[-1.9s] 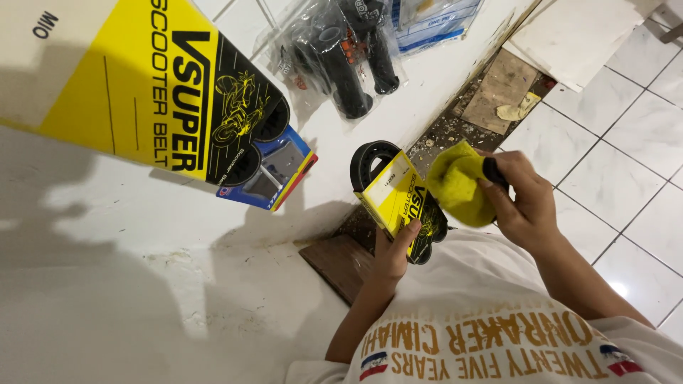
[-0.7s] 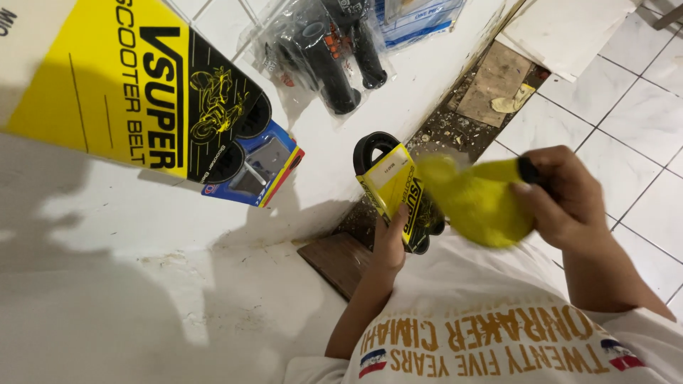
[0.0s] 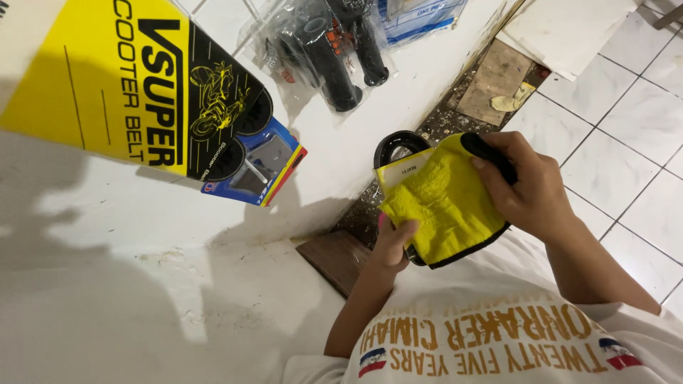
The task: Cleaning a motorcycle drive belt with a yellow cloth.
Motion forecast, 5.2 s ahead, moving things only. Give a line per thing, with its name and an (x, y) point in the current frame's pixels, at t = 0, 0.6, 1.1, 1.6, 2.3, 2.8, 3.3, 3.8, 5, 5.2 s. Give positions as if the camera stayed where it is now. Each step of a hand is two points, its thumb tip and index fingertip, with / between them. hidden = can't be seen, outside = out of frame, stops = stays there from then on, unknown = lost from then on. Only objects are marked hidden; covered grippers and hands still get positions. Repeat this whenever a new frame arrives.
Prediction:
drive belt in yellow and black sleeve: (408, 173) (395, 178) (385, 185) (388, 183) (400, 191) (396, 193) (405, 197) (401, 192) (416, 198) (418, 182)
yellow cloth with black trim: (448, 201) (446, 192) (422, 196) (413, 196) (443, 210) (439, 205) (446, 222) (452, 227) (498, 237) (447, 219)
left hand: (414, 222)/(418, 196) (416, 211)/(422, 197) (402, 203)/(401, 186) (396, 207)/(404, 196) (421, 223)/(419, 193) (424, 223)/(416, 196) (420, 225)/(416, 194) (417, 221)/(412, 191) (419, 221)/(416, 198) (415, 233)/(426, 197)
right hand: (479, 162)/(484, 141) (474, 155)/(483, 138) (429, 209)/(432, 181) (417, 229)/(411, 202) (461, 223)/(454, 218) (447, 212)/(451, 182) (461, 212)/(449, 185) (470, 219)/(470, 197) (487, 194)/(480, 175) (442, 204)/(448, 175)

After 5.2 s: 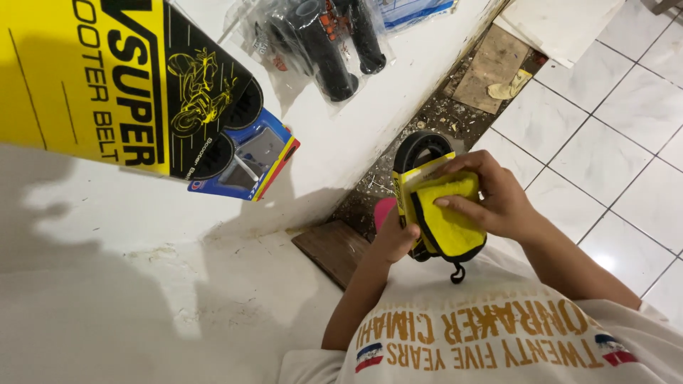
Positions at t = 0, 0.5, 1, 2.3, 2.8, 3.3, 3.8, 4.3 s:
drive belt in yellow and black sleeve: (418, 176) (411, 189) (409, 188) (381, 193) (370, 180) (377, 180) (381, 184) (375, 184)
yellow cloth with black trim: (448, 215) (438, 214) (441, 216) (404, 182) (415, 186) (432, 188) (471, 166) (417, 177)
left hand: (415, 229)/(426, 191) (424, 224)/(423, 196) (424, 223)/(423, 198) (383, 185)/(402, 170) (382, 192)/(389, 172) (403, 197)/(400, 177) (375, 185)/(382, 173) (387, 192)/(391, 176)
right hand: (443, 200)/(450, 171) (452, 220)/(447, 194) (455, 212)/(462, 183) (437, 208)/(431, 171) (466, 192)/(441, 173) (448, 191)/(454, 160) (493, 159)/(488, 140) (433, 201)/(429, 167)

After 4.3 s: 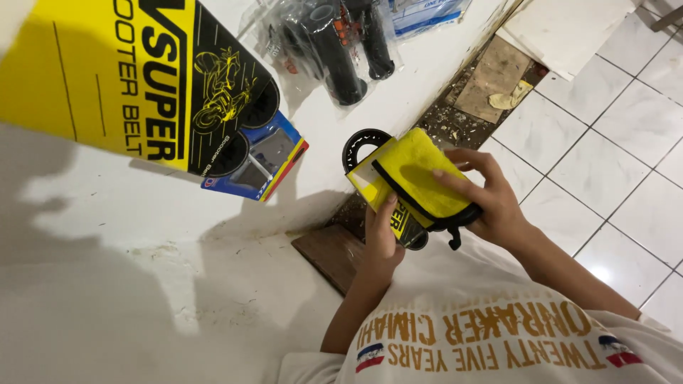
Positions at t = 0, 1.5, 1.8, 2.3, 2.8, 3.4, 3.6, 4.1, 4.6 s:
drive belt in yellow and black sleeve: (380, 186) (371, 179) (384, 182) (413, 189) (411, 189) (410, 188) (394, 184) (384, 182) (395, 185)
yellow cloth with black trim: (425, 179) (412, 186) (430, 193) (451, 204) (459, 206) (455, 203) (440, 188) (428, 182) (430, 182)
left hand: (392, 194)/(396, 178) (397, 197)/(389, 176) (411, 202)/(400, 180) (433, 218)/(429, 192) (428, 213)/(424, 189) (424, 209)/(426, 196) (413, 205)/(410, 187) (412, 200)/(410, 189) (419, 205)/(408, 184)
right hand: (439, 204)/(437, 170) (463, 232)/(417, 189) (442, 204)/(440, 179) (456, 207)/(451, 178) (474, 163)/(462, 156) (462, 169)/(465, 138) (437, 196)/(463, 132) (446, 187)/(448, 142) (434, 191)/(436, 149)

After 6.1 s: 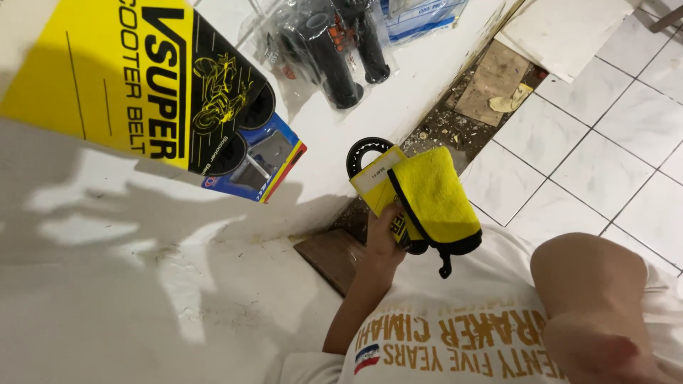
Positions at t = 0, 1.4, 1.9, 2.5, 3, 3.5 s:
drive belt in yellow and black sleeve: (382, 190) (393, 199) (412, 209) (401, 194) (429, 230) (424, 225)
yellow cloth with black trim: (435, 201) (425, 197) (458, 201) (428, 220) (454, 205) (457, 219)
left hand: (400, 204)/(403, 185) (380, 211)/(395, 187) (390, 218)/(412, 196) (369, 204)/(409, 189) (403, 215)/(435, 201) (398, 231)/(423, 208)
right hand: (484, 251)/(470, 179) (409, 234)/(431, 161) (444, 202)/(446, 171) (439, 251)/(410, 230) (459, 233)/(436, 218) (477, 249)/(445, 237)

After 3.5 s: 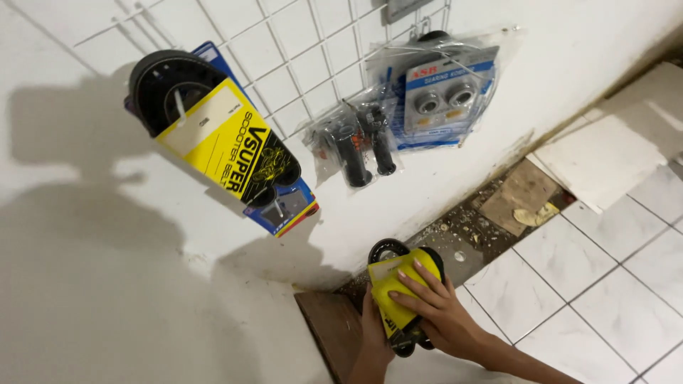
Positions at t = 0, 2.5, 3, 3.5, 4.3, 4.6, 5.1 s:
drive belt in yellow and black sleeve: (391, 288) hidden (371, 251) (370, 248) (356, 244) (352, 246) (351, 250)
yellow cloth with black trim: (408, 284) (369, 271) (380, 264) (381, 259) (366, 257) (359, 258) (357, 274)
right hand: (422, 314)/(393, 296) (372, 291)/(356, 279) (383, 289)/(369, 263) (389, 284)/(372, 254) (376, 282)/(356, 253) (370, 285)/(349, 256) (366, 294)/(352, 271)

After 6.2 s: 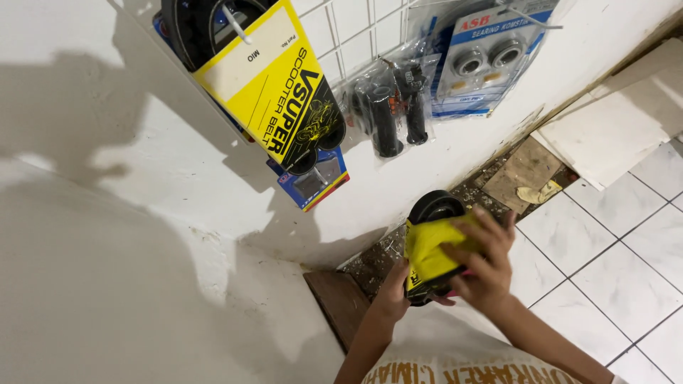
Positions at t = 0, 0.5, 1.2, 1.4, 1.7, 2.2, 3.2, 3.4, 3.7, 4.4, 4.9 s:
drive belt in yellow and black sleeve: (432, 229) (435, 229) (424, 252) (426, 231) (422, 245) (427, 234) (429, 214) (431, 213) (432, 217) (436, 243) (440, 259)
yellow cloth with black trim: (442, 250) (436, 263) (450, 234) (432, 249) (457, 226) (453, 245) (443, 234) (440, 231) (438, 249) (466, 205) (449, 230)
left hand: (400, 257)/(436, 245) (402, 257)/(435, 245) (398, 259)/(437, 249) (411, 272)/(428, 244) (425, 282)/(433, 247) (429, 288)/(434, 251) (422, 270)/(424, 240) (416, 266)/(419, 240) (416, 270)/(419, 240) (428, 277)/(431, 247) (431, 280)/(434, 253)
right hand: (443, 263)/(444, 248) (437, 265)/(438, 255) (443, 260)/(448, 237) (435, 270)/(440, 243) (451, 256)/(457, 229) (452, 274)/(453, 243) (443, 257)/(446, 231) (441, 256)/(443, 229) (441, 268)/(443, 239) (458, 235)/(463, 210) (456, 250)/(458, 223)

